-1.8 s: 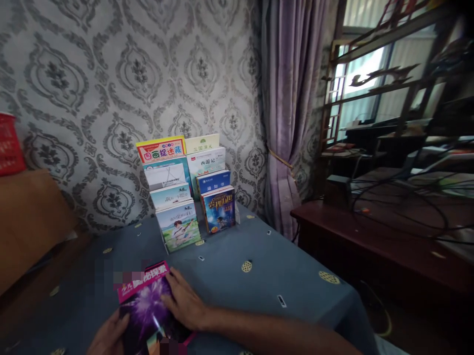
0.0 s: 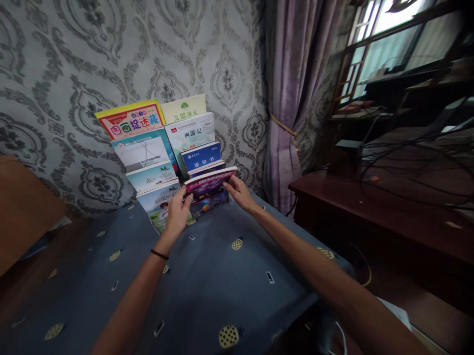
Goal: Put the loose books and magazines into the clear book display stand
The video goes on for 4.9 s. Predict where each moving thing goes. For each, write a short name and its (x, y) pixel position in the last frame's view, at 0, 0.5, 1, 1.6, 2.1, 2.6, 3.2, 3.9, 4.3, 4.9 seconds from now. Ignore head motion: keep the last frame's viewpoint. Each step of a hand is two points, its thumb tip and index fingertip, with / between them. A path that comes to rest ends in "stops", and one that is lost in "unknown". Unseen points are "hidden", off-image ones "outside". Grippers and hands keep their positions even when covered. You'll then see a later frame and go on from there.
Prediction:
right hand: (223, 182)/(216, 176) (227, 179)/(220, 175) (228, 181)/(222, 175) (227, 185)/(224, 183) unknown

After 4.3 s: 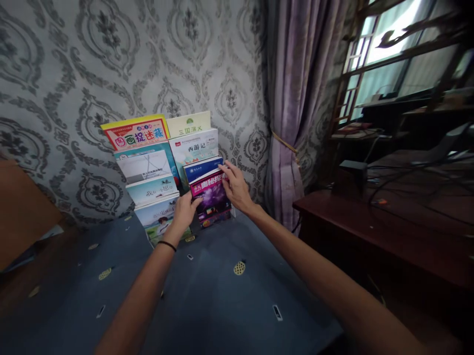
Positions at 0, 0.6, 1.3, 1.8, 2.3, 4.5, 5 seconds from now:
purple book with magenta title band: (210, 195) (212, 199) (220, 188) (207, 247) (189, 302) hidden hidden
left hand: (200, 198)/(201, 192) (201, 199)/(201, 194) (207, 184)/(208, 179) (186, 229)/(188, 229) (172, 278)/(179, 277) unknown
right hand: (224, 179)/(217, 166) (228, 178)/(221, 173) (226, 198)/(226, 196) (229, 201)/(228, 196) (214, 189)/(213, 175) (152, 159)/(147, 157) (161, 139)/(156, 139)

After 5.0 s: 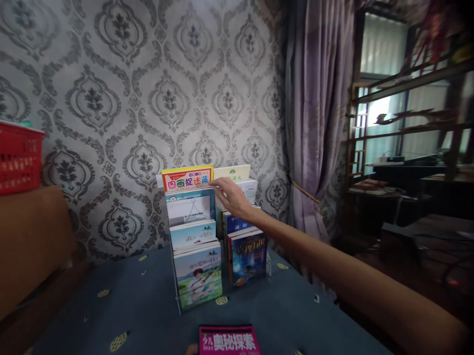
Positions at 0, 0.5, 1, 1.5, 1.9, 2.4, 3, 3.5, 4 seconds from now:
purple book with magenta title band: hidden (228, 320) (242, 296) (265, 258) (271, 259) (288, 275) (288, 178) (270, 150) (261, 153)
right hand: (214, 188)/(206, 187) (230, 232)/(219, 236) (268, 260)/(254, 249) (291, 230)/(267, 224) (289, 222)/(273, 219) (292, 247)/(287, 249) (315, 164)/(310, 164) (296, 133)/(291, 133) (285, 140)/(277, 138)

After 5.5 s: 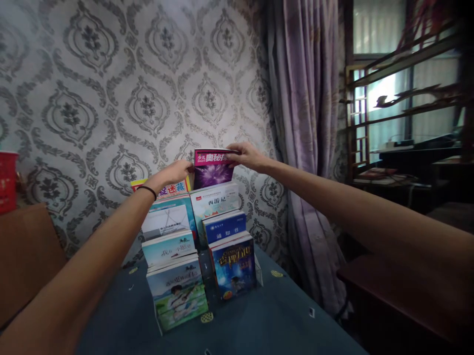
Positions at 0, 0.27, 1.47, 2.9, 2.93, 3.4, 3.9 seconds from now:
right hand: (222, 159)/(223, 157) (217, 167)/(217, 166) (224, 163)/(219, 166) (220, 168)/(219, 166) (220, 168)/(218, 166) (222, 170)/(220, 161) (222, 164)/(230, 163)

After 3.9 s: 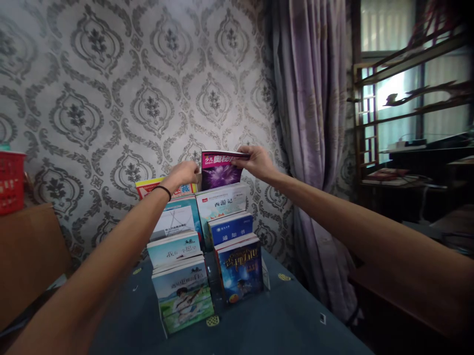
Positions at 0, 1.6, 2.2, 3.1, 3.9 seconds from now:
purple book with magenta title band: (221, 172) (299, 135) (289, 145) (227, 172) (219, 179)
pale green book: hidden (218, 178) (212, 174) (205, 175) hidden
left hand: (195, 182)/(196, 179) (204, 182)/(204, 183) (203, 173)/(203, 174) (198, 174)/(200, 174) unknown
right hand: (228, 164)/(236, 163) (324, 139)/(338, 140) (308, 147)/(321, 150) (244, 166)/(252, 168) (231, 176)/(233, 177)

